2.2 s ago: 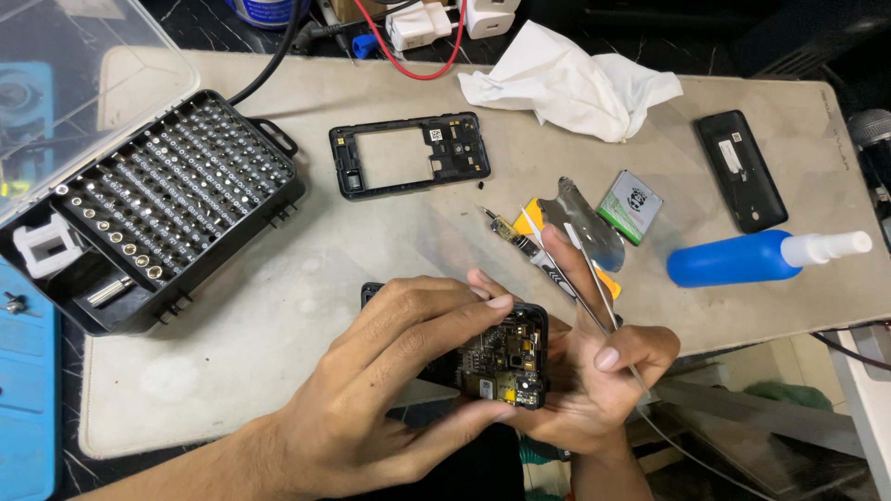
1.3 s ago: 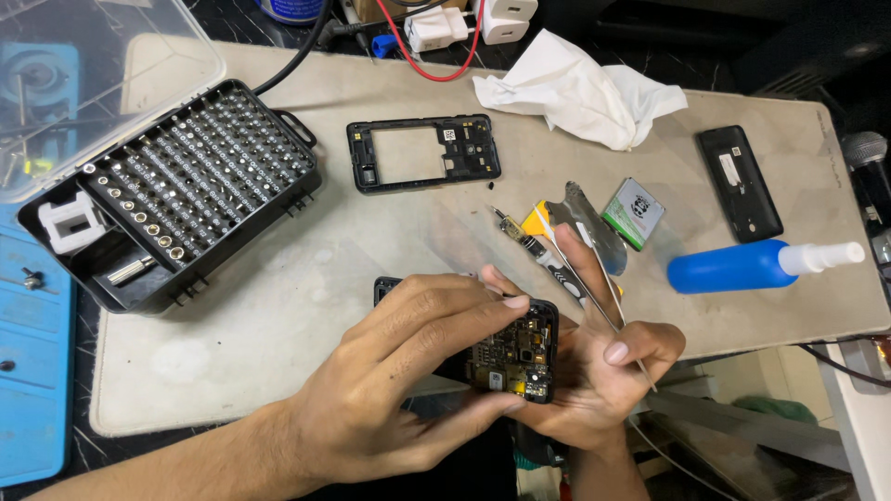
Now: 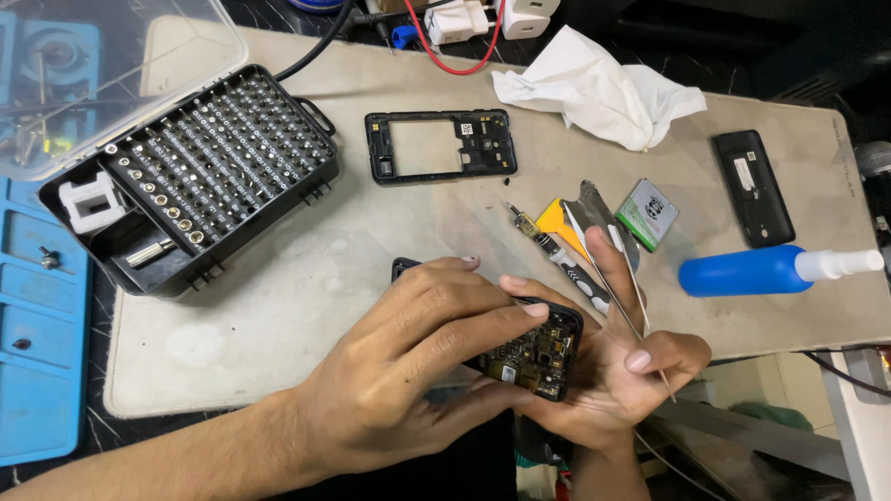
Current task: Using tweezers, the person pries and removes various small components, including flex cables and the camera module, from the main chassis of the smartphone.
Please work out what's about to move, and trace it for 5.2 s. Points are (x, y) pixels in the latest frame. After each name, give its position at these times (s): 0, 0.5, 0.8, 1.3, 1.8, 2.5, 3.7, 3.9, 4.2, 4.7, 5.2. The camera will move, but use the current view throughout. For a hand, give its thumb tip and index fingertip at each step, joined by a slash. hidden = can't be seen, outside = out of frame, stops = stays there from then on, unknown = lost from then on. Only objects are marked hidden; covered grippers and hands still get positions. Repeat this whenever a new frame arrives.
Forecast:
metal tweezers with white tip: (621, 299) (629, 311) (631, 313) (633, 315) (634, 316) (634, 313) (634, 315) (634, 313) (631, 315) (639, 290) (634, 255)
smartphone motherboard: (529, 355) (532, 358) (532, 359) (531, 363) (533, 367) (533, 364) (537, 364) (538, 365) (537, 368) (522, 351) (508, 330)
left hand: (527, 388)/(528, 316) (538, 390)/(504, 315) (536, 391)/(509, 317) (524, 399)/(506, 313) (533, 406)/(503, 316) (534, 402)/(506, 315) (536, 403)/(514, 324) (536, 396)/(523, 328) (524, 403)/(539, 323) (520, 401)/(519, 301) (506, 386)/(491, 265)
right hand: (611, 354)/(607, 244) (638, 376)/(612, 250) (636, 381)/(615, 252) (643, 382)/(618, 253) (642, 382)/(623, 252) (643, 381)/(618, 254) (647, 383)/(613, 252) (643, 385)/(613, 253) (643, 388)/(609, 252) (603, 373)/(586, 256) (632, 340)/(647, 223)

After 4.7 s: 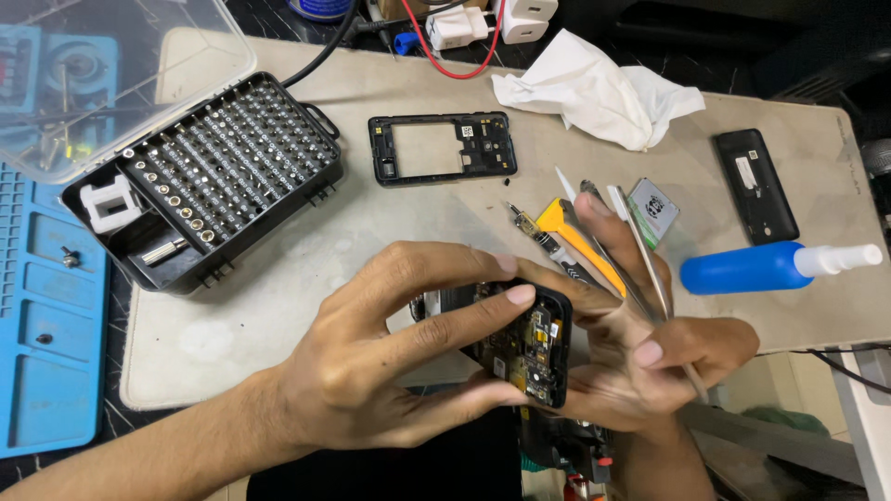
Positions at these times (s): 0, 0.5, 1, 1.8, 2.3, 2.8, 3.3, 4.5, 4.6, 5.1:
black smartphone chassis: (498, 334) (486, 319) (479, 285) (474, 295) (477, 303) (480, 305) (473, 284) (497, 302) (497, 303) (495, 312)
metal tweezers with white tip: (640, 285) (635, 250) (605, 200) (577, 184) (582, 193) (587, 197) (565, 177) (501, 169) (498, 170) (493, 182)
smartphone motherboard: (523, 345) (509, 324) (496, 289) (502, 297) (504, 306) (504, 309) (497, 286) (509, 259) (508, 260) (512, 274)
left hand: (521, 394)/(519, 294) (507, 378)/(492, 259) (491, 340)/(475, 231) (501, 355)/(468, 253) (507, 367)/(476, 256) (504, 367)/(474, 268) (505, 344)/(471, 244) (502, 327)/(465, 227) (502, 328)/(461, 227) (505, 336)/(461, 240)
right hand: (605, 368)/(587, 252) (634, 336)/(646, 217) (499, 362)/(489, 230) (576, 284)/(510, 150) (583, 281)/(493, 254) (616, 232)/(483, 240) (504, 351)/(601, 232) (540, 308)/(553, 196) (535, 308)/(549, 198) (546, 328)/(545, 208)

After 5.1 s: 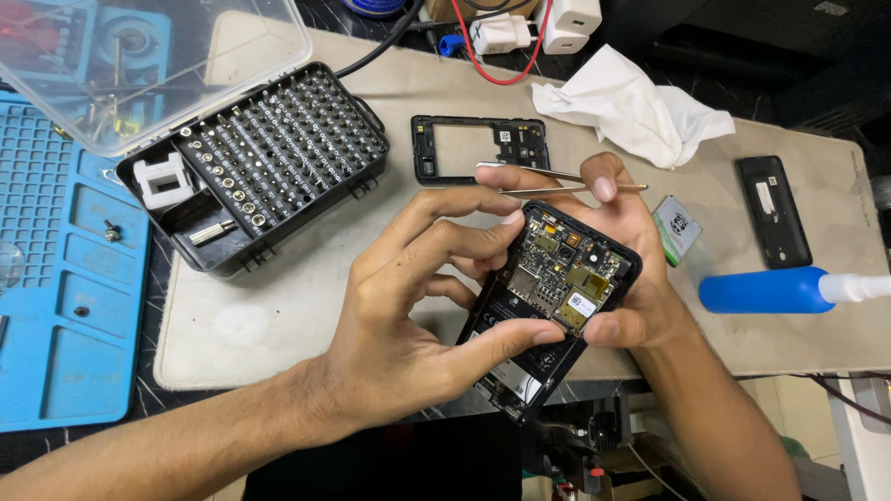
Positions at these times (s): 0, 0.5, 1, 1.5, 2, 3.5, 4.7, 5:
black smartphone chassis: (543, 309) (531, 300) (476, 250) (473, 252) (468, 265) (493, 260) (498, 370) (495, 346)
metal tweezers with white tip: (550, 184) (536, 192) (658, 162) (651, 221) (649, 232) (657, 287) (695, 402) (675, 380)
smartphone motherboard: (562, 273) (538, 269) (482, 222) (479, 230) (478, 239) (501, 275) (520, 386) (510, 367)
left hand: (552, 333)/(515, 237) (541, 324)/(509, 222) (497, 259)/(460, 203) (492, 258)/(490, 209) (500, 270)/(511, 164) (465, 293)/(538, 193) (486, 433)/(556, 289) (480, 419)/(547, 267)
right hand: (597, 326)/(595, 212) (607, 300)/(585, 203) (576, 220)/(666, 192) (500, 260)/(583, 232) (504, 281)/(591, 210) (491, 299)/(551, 251) (619, 461)/(621, 353) (609, 440)/(637, 332)

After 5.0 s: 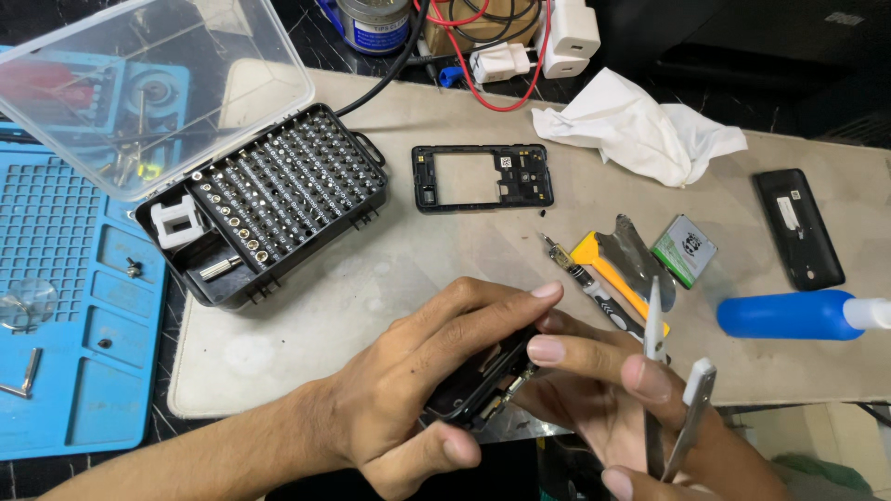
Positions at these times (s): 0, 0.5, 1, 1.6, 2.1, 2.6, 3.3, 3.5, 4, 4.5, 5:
black smartphone chassis: (484, 376) (484, 392) (486, 412) (493, 377) (478, 370) (468, 310) (475, 319) (484, 324) (502, 367) (502, 374) (500, 349)
metal tweezers with white tip: (671, 411) (675, 424) (667, 425) (763, 303) (671, 325) (690, 308) (657, 276) (670, 263) (666, 300) (665, 311) (715, 268)
smartphone motherboard: (507, 394) (512, 404) (520, 414) (517, 371) (504, 367) (480, 318) (488, 326) (498, 332) (525, 376) (524, 386) (520, 357)
left hand: (464, 450)/(540, 295) (486, 472)/(538, 303) (505, 484)/(528, 311) (527, 445)/(500, 278) (501, 442)/(495, 273) (468, 368)/(471, 204) (468, 365)/(488, 212) (475, 359)/(504, 219) (504, 430)/(538, 253) (506, 432)/(544, 263) (491, 403)/(529, 245)
right hand: (608, 470)/(629, 362) (611, 477)/(650, 375) (604, 480)/(608, 373) (757, 368)/(734, 254) (638, 344)/(647, 294) (722, 327)/(731, 286) (631, 305)/(687, 262) (664, 304)/(688, 240) (654, 325)/(678, 261) (671, 305)/(668, 305) (694, 309)/(702, 263)

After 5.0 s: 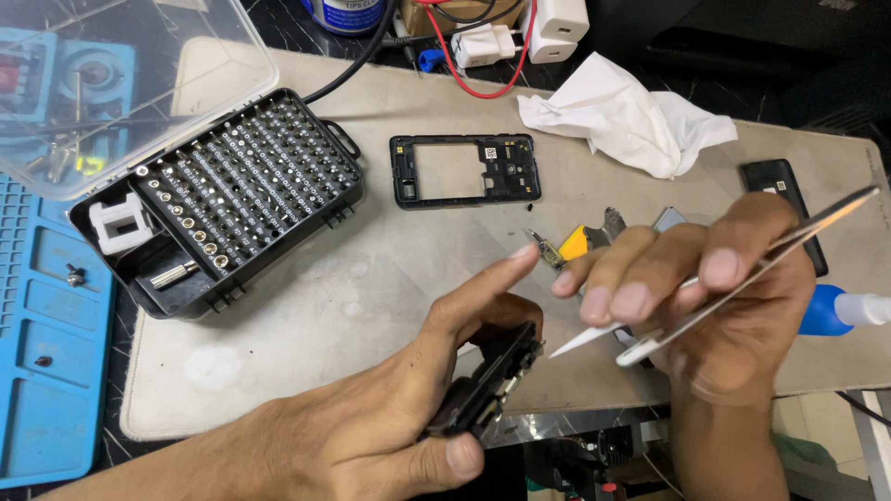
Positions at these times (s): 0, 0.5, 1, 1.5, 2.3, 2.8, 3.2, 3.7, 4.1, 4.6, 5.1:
black smartphone chassis: (484, 379) (470, 343) (438, 348) (437, 343) (457, 322) (458, 324) (466, 326) (470, 339) (470, 349) (478, 350) (461, 352)
metal tweezers with white tip: (717, 281) (684, 269) (593, 309) (605, 338) (611, 372) (602, 330) (594, 360) (636, 396) (639, 404) (648, 404) (650, 373)
smartphone motherboard: (507, 387) (487, 348) (463, 296) (465, 304) (487, 297) (486, 284) (494, 292) (498, 313) (501, 323) (513, 340) (498, 322)
left hand: (474, 453)/(515, 254) (458, 400)/(502, 216) (416, 270)/(477, 192) (406, 259)/(488, 254) (429, 301)/(493, 282) (440, 279)/(499, 217) (459, 292)/(507, 222) (462, 312)/(520, 244) (460, 331)/(518, 252) (464, 333)/(534, 256) (450, 307)/(519, 243)
right hand: (695, 326)/(703, 275) (580, 356)/(686, 293) (455, 338)/(559, 328) (457, 352)/(571, 340) (468, 331)/(581, 350) (468, 324)/(580, 345) (464, 320)/(569, 351) (475, 369)/(593, 364) (475, 376)/(595, 374) (483, 379)/(601, 379) (483, 378)/(601, 364)

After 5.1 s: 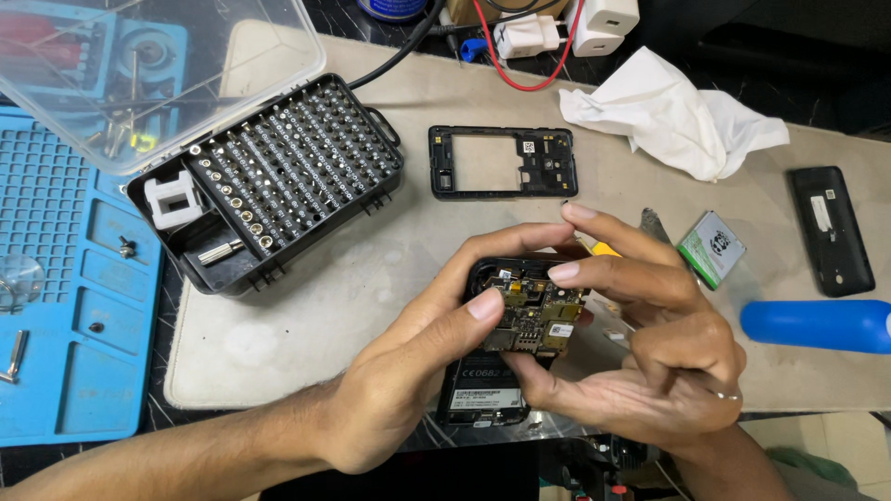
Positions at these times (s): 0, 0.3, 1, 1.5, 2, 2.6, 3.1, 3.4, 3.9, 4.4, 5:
metal tweezers with white tip: (689, 376) (690, 359) (693, 357) (687, 361) (690, 375) (703, 373) (703, 382) (706, 380) (694, 377) (693, 379) (699, 384)
smartphone motherboard: (535, 315) (531, 319) (532, 313) (529, 316) (529, 323) (536, 327) (534, 336) (536, 340) (535, 327) stops
left hand: (494, 295)/(561, 236) (484, 286)/(558, 238) (495, 296)/(554, 235) (488, 289)/(557, 257) stops
right hand: (513, 369)/(637, 362) (505, 367)/(641, 370) (503, 352)/(648, 385) (510, 371)/(649, 384) (506, 380)/(642, 357) (517, 381)/(652, 373) (521, 396)/(648, 366) (520, 396)/(648, 363) (517, 386)/(650, 365) (509, 379)/(649, 372) (519, 382)/(650, 372)

